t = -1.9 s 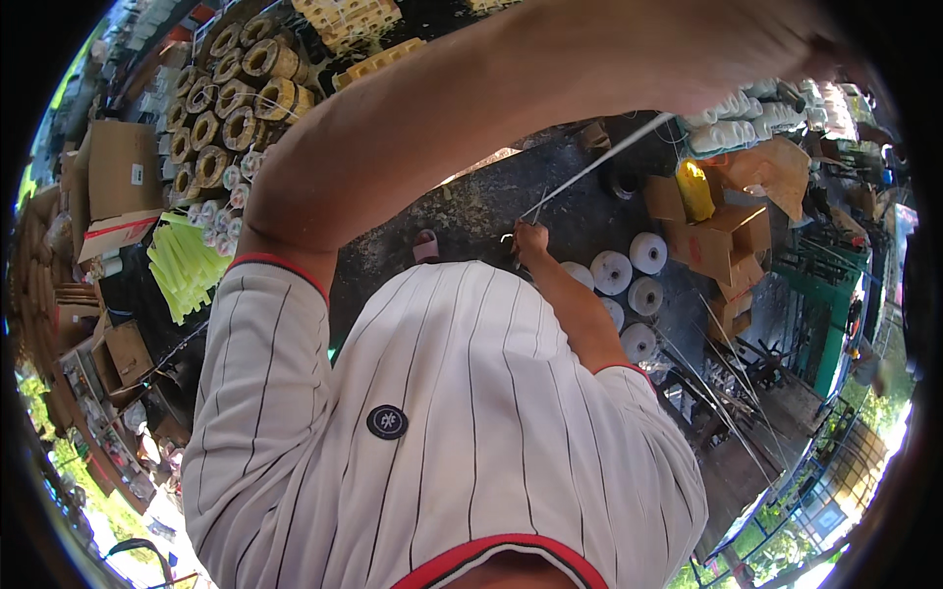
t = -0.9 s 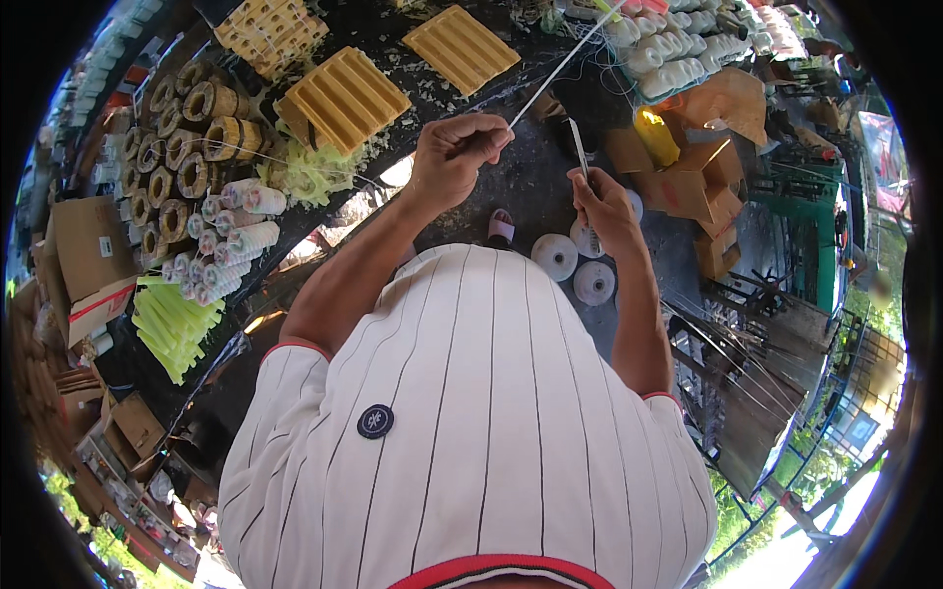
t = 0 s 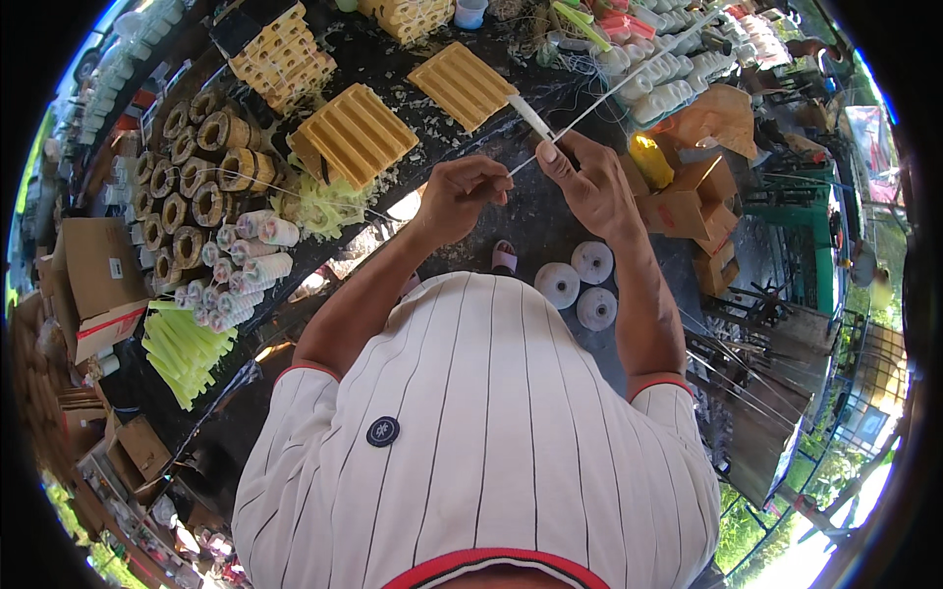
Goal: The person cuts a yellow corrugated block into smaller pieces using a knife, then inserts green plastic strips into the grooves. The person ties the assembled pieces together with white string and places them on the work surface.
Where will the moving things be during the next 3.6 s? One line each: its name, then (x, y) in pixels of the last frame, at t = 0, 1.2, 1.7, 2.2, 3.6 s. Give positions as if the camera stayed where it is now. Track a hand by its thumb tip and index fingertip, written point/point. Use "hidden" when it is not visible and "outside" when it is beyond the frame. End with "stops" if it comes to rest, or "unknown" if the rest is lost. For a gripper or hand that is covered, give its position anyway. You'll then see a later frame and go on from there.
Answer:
knife with dark handle: (541, 128) (687, 365) (784, 205) (774, 208) (505, 60)
long white string: (578, 119) (594, 108) (632, 141) (548, 227) (425, 145)
left hand: (504, 185)/(511, 180) (617, 132)/(617, 129) (629, 187)/(631, 187) (582, 172)/(585, 121) (287, 173)/(263, 170)
right hand: (543, 142)/(558, 171) (720, 380)/(657, 366) (748, 171)/(724, 129) (828, 203)/(817, 185) (523, 96)/(518, 117)

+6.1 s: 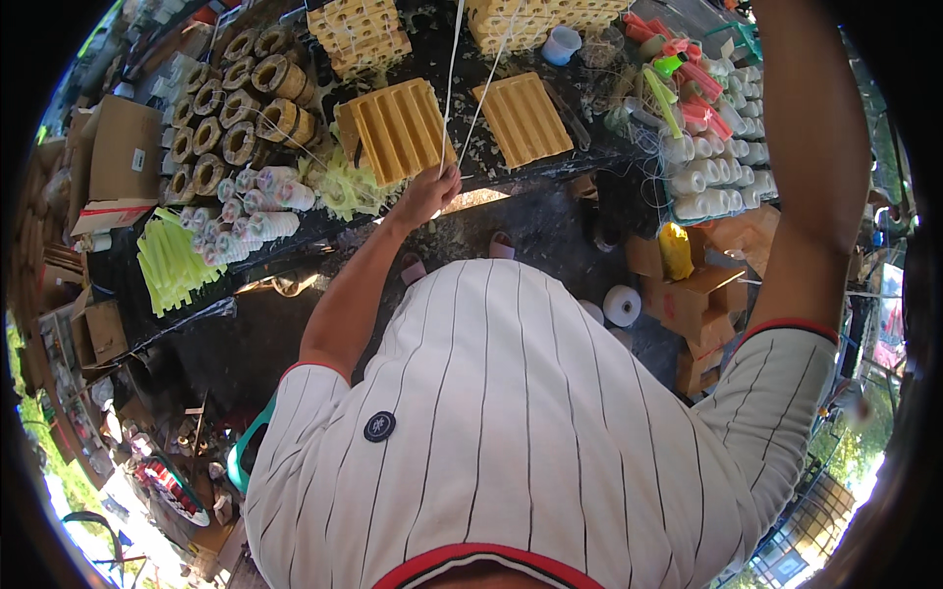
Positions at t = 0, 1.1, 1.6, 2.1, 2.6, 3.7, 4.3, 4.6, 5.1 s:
knife with dark handle: (569, 115) (569, 115) (553, 96) (494, 171) (565, 126) (577, 99) stops
long white string: (449, 96) (468, 146) (447, 146) (446, 141) (379, 158) (339, 185) (488, 229) (503, 200) (442, 178)
left hand: (457, 168)/(453, 187) (463, 171)/(463, 173) (435, 152)/(432, 159) (438, 146)/(429, 153) (382, 162)/(377, 172) (163, 132)/(172, 139) (454, 236)/(482, 172) (443, 194)/(440, 171) (424, 203)/(432, 213)
right hand: outside (492, 122)/(482, 125) (562, 116)/(565, 105) (491, 162)/(474, 184) (562, 121)/(563, 137) (544, 204)/(544, 217) (507, 224)/(510, 234) (499, 150)/(502, 161) (476, 122)/(481, 110)

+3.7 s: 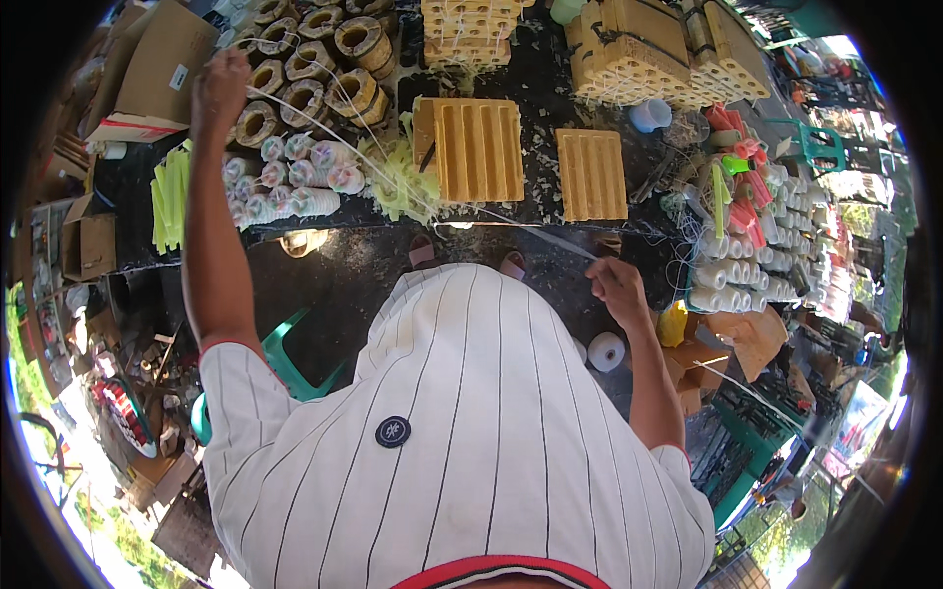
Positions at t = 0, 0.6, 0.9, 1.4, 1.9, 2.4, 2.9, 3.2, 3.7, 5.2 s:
long white string: (420, 191) (546, 291) (569, 268) (515, 216) (480, 232) (468, 236) (509, 229) (531, 226) (595, 230) (595, 188)
left hand: (240, 49)/(247, 60) (530, 306)/(574, 251) (518, 242)/(519, 214) (491, 235)/(494, 248) (467, 252)/(467, 264) (466, 254)/(463, 261) (505, 246)/(497, 252) (524, 238)/(514, 244) (591, 242)/(578, 243) (588, 130)/(596, 132)
right hand: (596, 277)/(591, 287) (566, 295)/(564, 303) (583, 219)/(580, 229) (560, 167)/(567, 157) (569, 169)/(574, 155) (588, 231)/(586, 218) (596, 183)/(608, 161) (607, 252)/(613, 235) (599, 262)/(602, 238) (605, 228)/(594, 235)

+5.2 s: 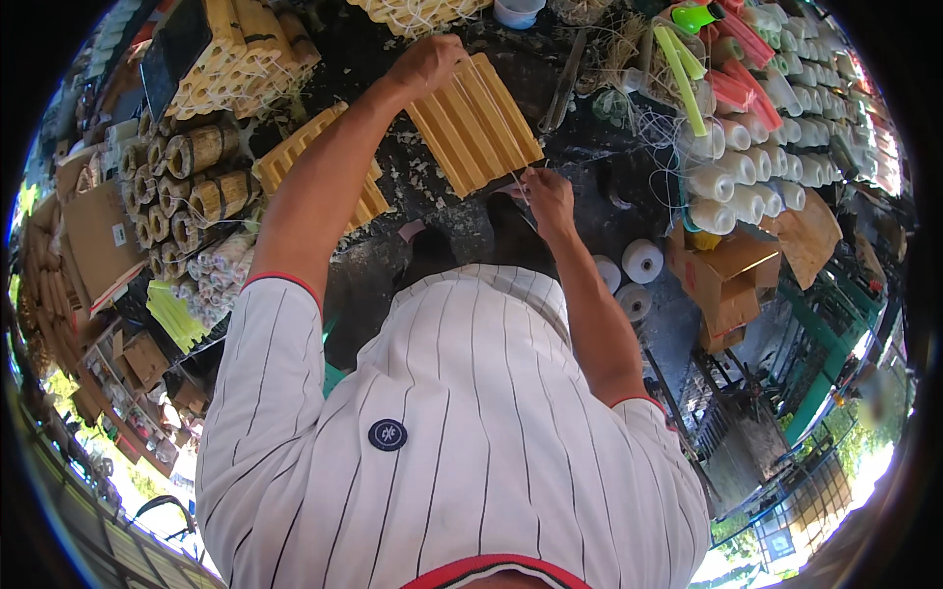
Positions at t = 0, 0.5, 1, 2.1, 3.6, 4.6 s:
long white string: (495, 125) (497, 121) (498, 121) (494, 113) (337, 328) (387, 175)
left hand: (452, 62)/(464, 58) (455, 56)/(462, 52) (458, 58)/(460, 52) (457, 66)/(446, 52) (262, 359)/(276, 357) (211, 62)/(256, 23)
right hand: (528, 168)/(521, 179) (534, 169)/(534, 181) (543, 173)/(540, 187) (515, 179)/(523, 178) (420, 325)/(422, 325) (515, 240)/(501, 258)

